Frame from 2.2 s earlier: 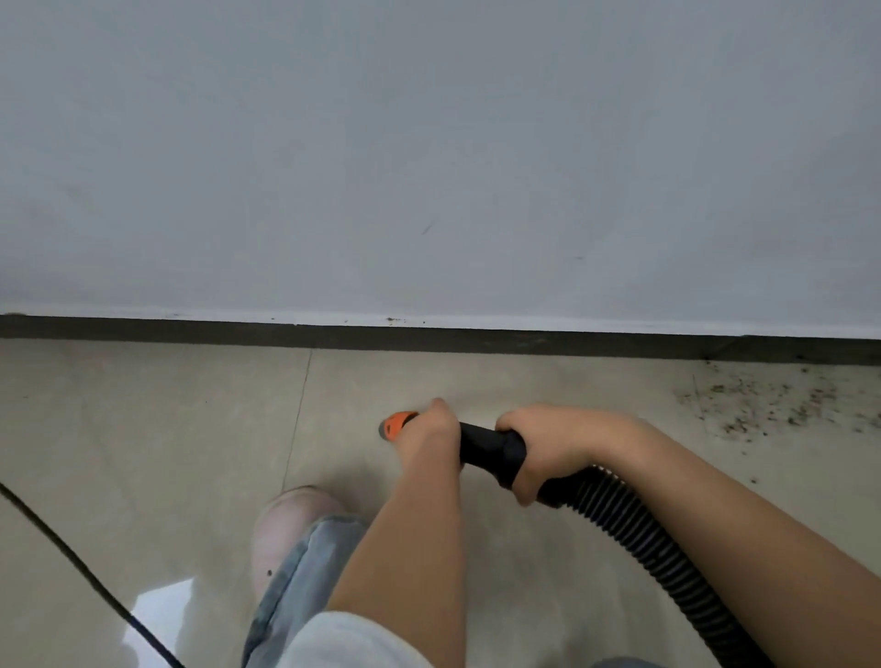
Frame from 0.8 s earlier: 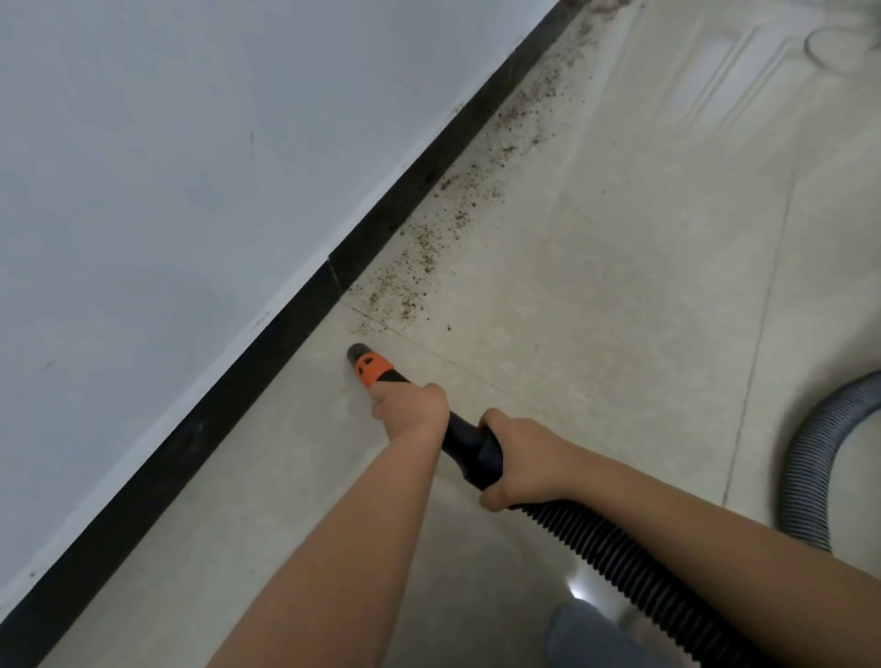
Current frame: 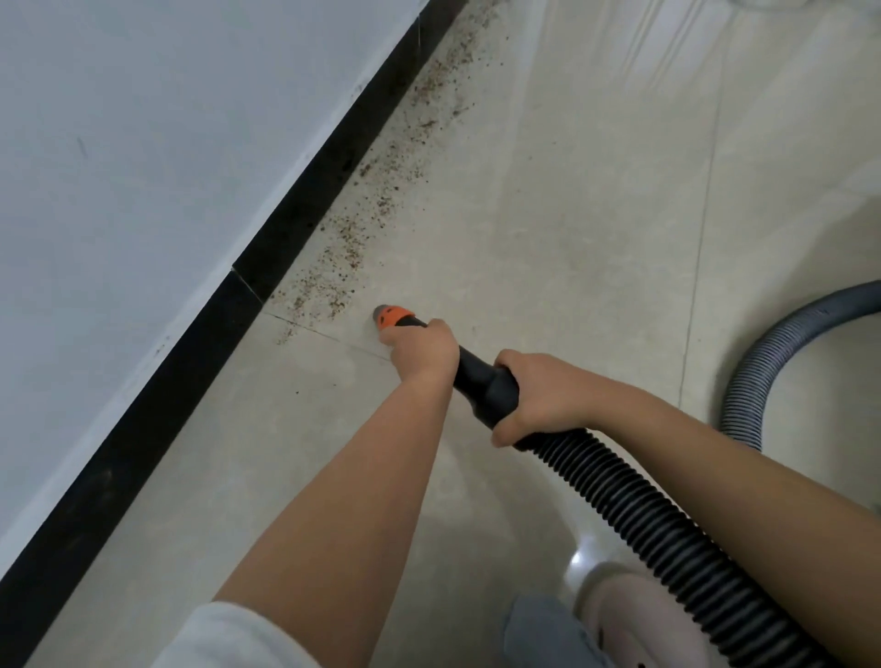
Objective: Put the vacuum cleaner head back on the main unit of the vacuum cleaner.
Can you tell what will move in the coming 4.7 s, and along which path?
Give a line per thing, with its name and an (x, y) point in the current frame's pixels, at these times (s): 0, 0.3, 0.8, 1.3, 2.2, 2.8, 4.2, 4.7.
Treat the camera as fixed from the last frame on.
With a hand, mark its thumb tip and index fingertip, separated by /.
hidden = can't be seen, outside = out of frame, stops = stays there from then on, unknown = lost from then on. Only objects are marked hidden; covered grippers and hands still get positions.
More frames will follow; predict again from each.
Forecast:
black vacuum hose nozzle with orange collar: (471, 373) (486, 380) (408, 416) (474, 368) hidden hidden hidden outside
left hand: (423, 322)/(394, 335) (438, 332)/(400, 342) (347, 381)/(319, 398) (434, 330)/(398, 341) unknown
right hand: (489, 440)/(489, 392) (507, 446)/(500, 400) (433, 484)/(428, 437) (493, 438)/(491, 393) unknown

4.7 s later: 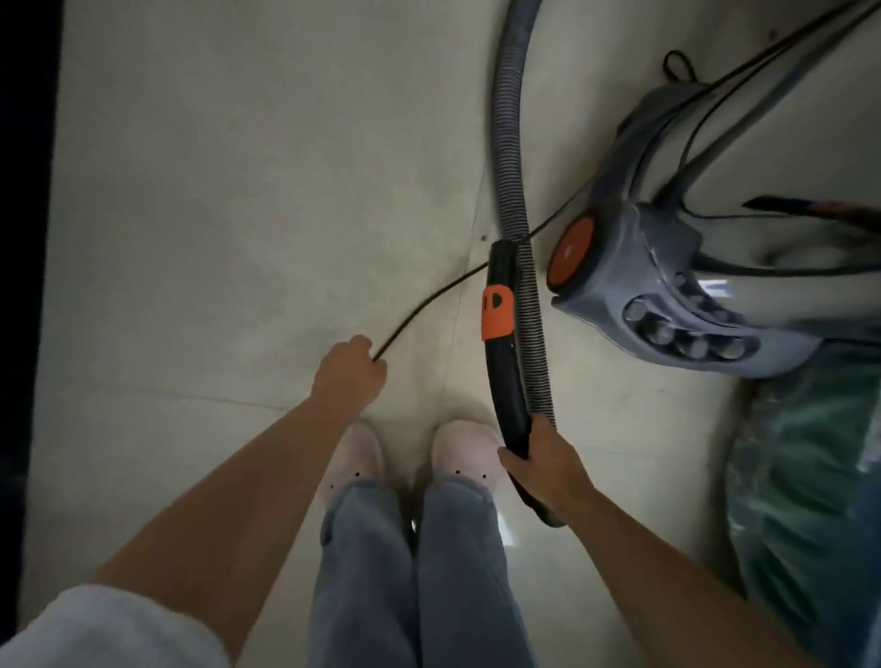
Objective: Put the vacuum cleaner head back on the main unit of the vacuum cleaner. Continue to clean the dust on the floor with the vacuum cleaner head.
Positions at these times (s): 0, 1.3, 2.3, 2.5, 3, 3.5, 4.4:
black vacuum hose nozzle with orange collar: (507, 372) (417, 319) (265, 114) (260, 7) hidden hidden hidden
black power cord: (406, 322) (362, 356) (324, 388) stops
left hand: (378, 357)/(364, 345) (341, 371)/(338, 368) outside/(232, 18) outside unknown
right hand: (497, 446)/(520, 433) (393, 369)/(414, 347) (497, 233)/(471, 174) (529, 204)/(502, 183) unknown

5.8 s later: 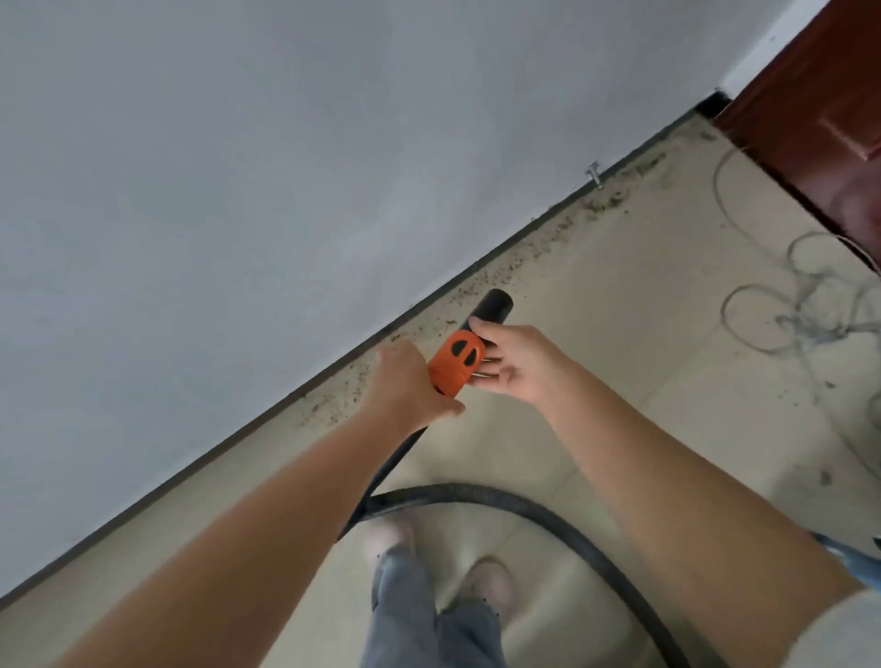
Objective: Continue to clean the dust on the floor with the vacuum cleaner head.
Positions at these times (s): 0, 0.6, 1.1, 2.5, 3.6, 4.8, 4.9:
black vacuum hose nozzle with orange collar: (443, 379) (406, 340) (441, 336) (469, 466) (335, 472) (341, 474) (343, 473)
left hand: (460, 403)/(417, 364) (381, 395)/(372, 379) (431, 425)/(406, 413) (524, 520)/(492, 526) (365, 487)/(349, 501) (378, 491)/(362, 505) (378, 488)/(362, 504)
right hand: (461, 328)/(461, 339) (437, 274)/(445, 289) (431, 302)/(447, 308) (439, 448)/(437, 431) (311, 470)/(310, 452) (325, 469)/(316, 448) (325, 466)/(316, 446)

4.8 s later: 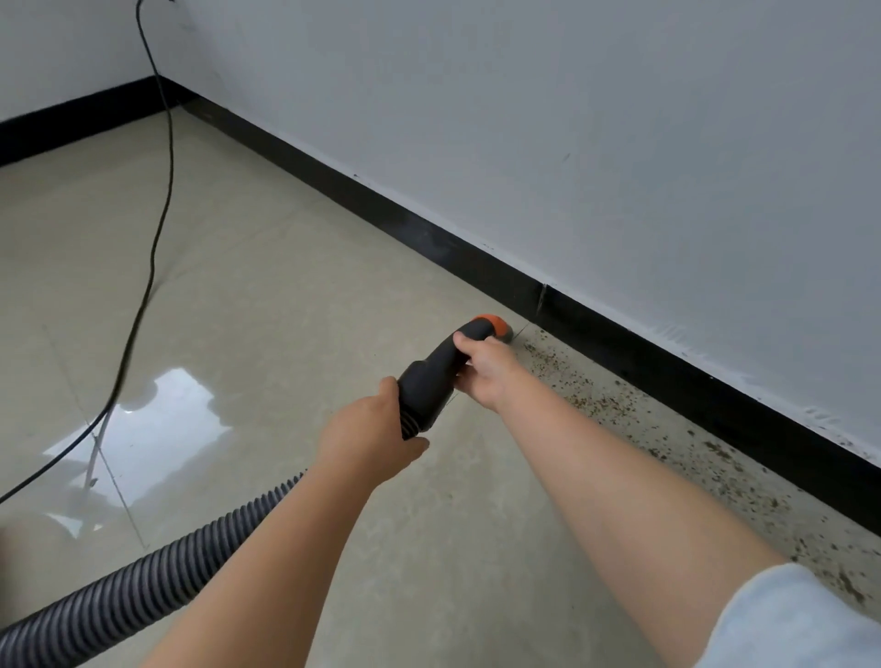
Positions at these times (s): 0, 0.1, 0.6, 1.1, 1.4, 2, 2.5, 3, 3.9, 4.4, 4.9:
black vacuum hose nozzle with orange collar: (443, 364) (445, 366) (314, 398) (359, 387) (432, 376) (437, 399) (474, 378) (490, 372) (503, 379) (535, 395) (579, 418)
left hand: (419, 429)/(391, 401) (425, 428)/(394, 402) (280, 459)/(256, 431) (319, 452)/(304, 426) (388, 437)/(378, 413) (381, 453)/(378, 420) (438, 428)/(427, 403) (454, 420)/(442, 397) (463, 423)/(453, 401) (487, 438)/(480, 408) (524, 453)/(518, 420)
right hand: (448, 338)/(476, 336) (452, 337)/(479, 335) (310, 376)/(341, 364) (359, 366)/(376, 352) (432, 359)/(446, 347) (438, 379)/(471, 370) (474, 353)/(491, 348) (488, 350)/(508, 342) (505, 358)/(536, 351) (540, 373)/(572, 370) (587, 395)/(614, 389)

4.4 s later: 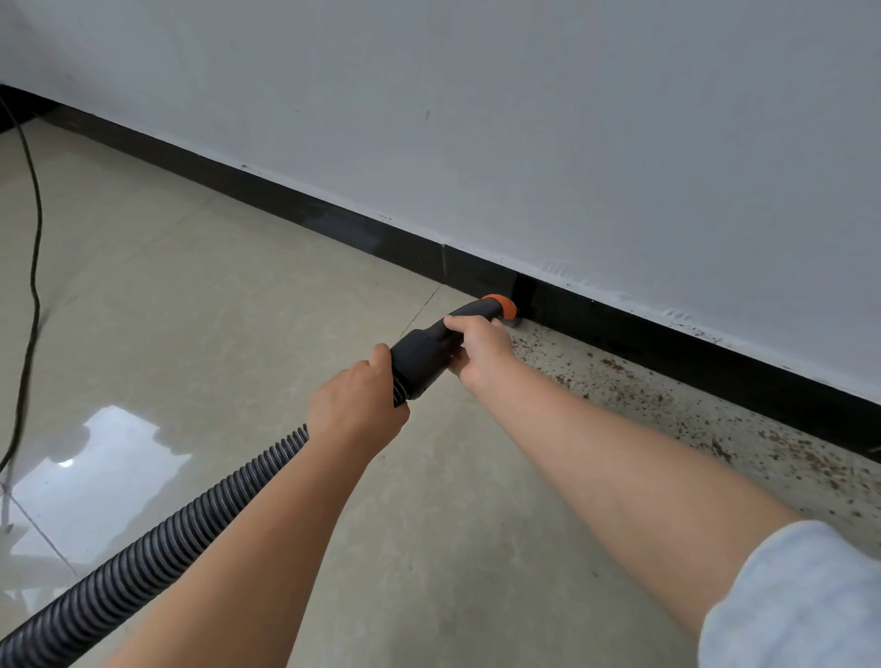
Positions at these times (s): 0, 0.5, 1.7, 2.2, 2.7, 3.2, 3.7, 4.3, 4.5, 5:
black vacuum hose nozzle with orange collar: (435, 344) (474, 356) (426, 336) (373, 322) (344, 301) (306, 313) (310, 290) (277, 310) (271, 303) (222, 314)
left hand: (391, 390)/(381, 364) (424, 395)/(416, 367) (375, 368)/(366, 331) (335, 362)/(319, 326) (312, 347)/(293, 313) (280, 360)/(255, 334) (304, 341)/(271, 317) (279, 364)/(241, 341) (276, 356)/(232, 330) (229, 362)/(188, 343)
right hand: (437, 324)/(473, 317) (479, 334)/(509, 327) (432, 318)/(438, 309) (378, 305)/(384, 297) (341, 284)/(344, 279) (302, 296)/(310, 290) (305, 273)/(303, 260) (269, 294)/(274, 276) (263, 288)/(266, 270) (213, 300)/(215, 287)

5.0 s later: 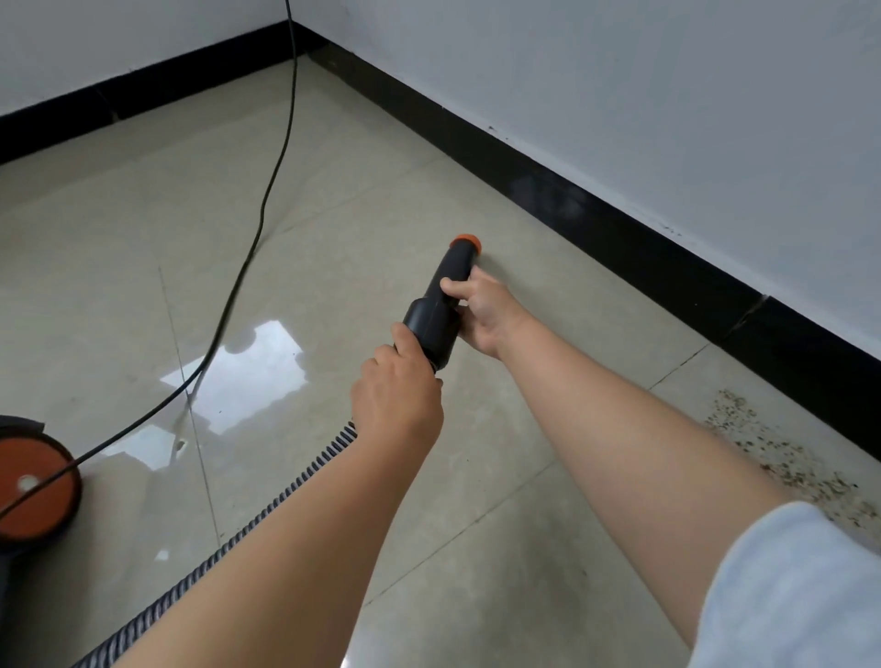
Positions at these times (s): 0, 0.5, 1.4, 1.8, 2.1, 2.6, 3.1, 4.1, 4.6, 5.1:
black vacuum hose nozzle with orange collar: (440, 303) (437, 278) (486, 347) (533, 439) (565, 507) (586, 480) (578, 528) (674, 545) (715, 510) (710, 603)
left hand: (433, 368)/(396, 327) (428, 336)/(391, 296) (444, 430)/(426, 376) (504, 573)/(482, 532) (506, 666)/(488, 625) (547, 610)/(525, 556) (489, 621)/(474, 558) outside/(607, 617) (692, 633)/(658, 575) outside
right hand: (437, 283)/(437, 265) (432, 260)/(441, 250) (490, 312)/(496, 321) (534, 386)/(513, 392) (590, 436)/(553, 457) (617, 416)/(591, 436) (631, 473)/(610, 477) (673, 473)/(664, 475) (710, 438)/(697, 443) (712, 521)/(704, 519)

